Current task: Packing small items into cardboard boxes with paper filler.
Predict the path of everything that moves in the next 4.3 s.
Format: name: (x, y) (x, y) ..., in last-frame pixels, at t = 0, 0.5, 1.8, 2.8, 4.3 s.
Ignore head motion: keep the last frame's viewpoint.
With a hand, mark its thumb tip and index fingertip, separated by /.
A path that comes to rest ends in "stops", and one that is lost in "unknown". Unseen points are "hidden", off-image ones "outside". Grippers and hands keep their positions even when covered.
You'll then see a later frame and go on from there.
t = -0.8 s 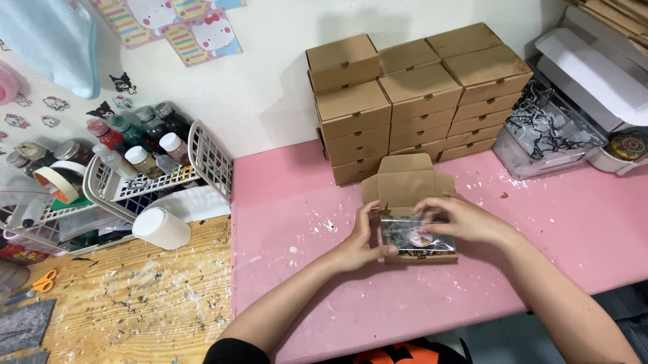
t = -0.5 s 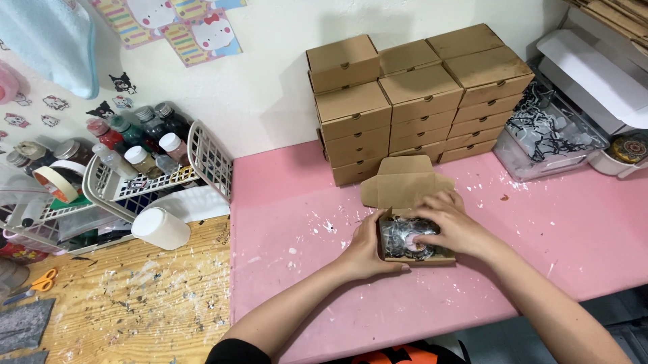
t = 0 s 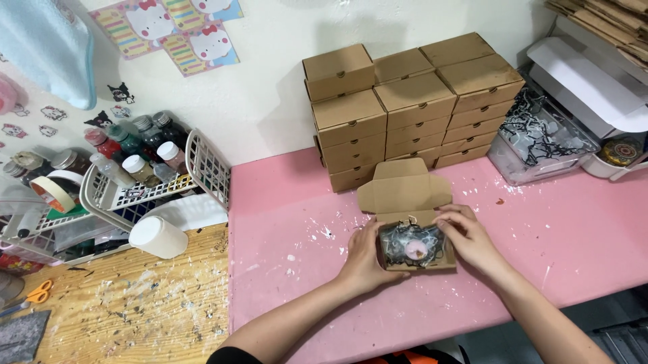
small brown cardboard box: (415, 241) (424, 249) (387, 205) (386, 205) (461, 48)
clear plastic packet with pink item: (412, 246) (419, 256) (385, 208) hidden hidden
left hand: (407, 280)/(385, 220) (407, 292)/(392, 230) (377, 231)/(345, 189) (365, 216)/(357, 195) (346, 106)/(321, 53)
right hand: (441, 224)/(436, 223) (450, 230)/(467, 211) (432, 185)/(415, 187) (411, 215)/(405, 192) (493, 36)/(494, 24)

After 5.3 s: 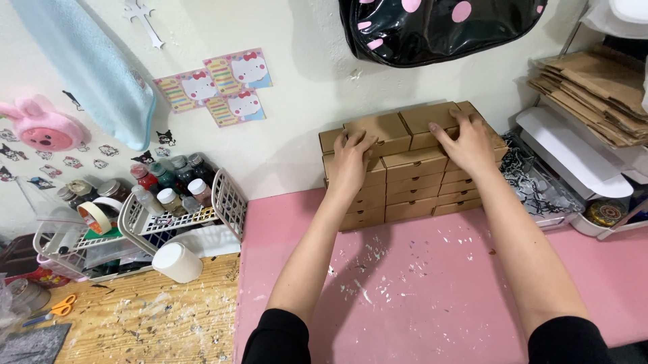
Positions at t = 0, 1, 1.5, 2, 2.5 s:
left hand: (366, 153)/(375, 139) (325, 168)/(317, 157) (326, 209)/(331, 199) (325, 217)/(329, 205) (324, 218)/(331, 208)
right hand: (430, 126)/(453, 112) (494, 132)/(491, 133) (489, 262)/(502, 247) (503, 242)/(506, 242) (622, 218)/(618, 215)

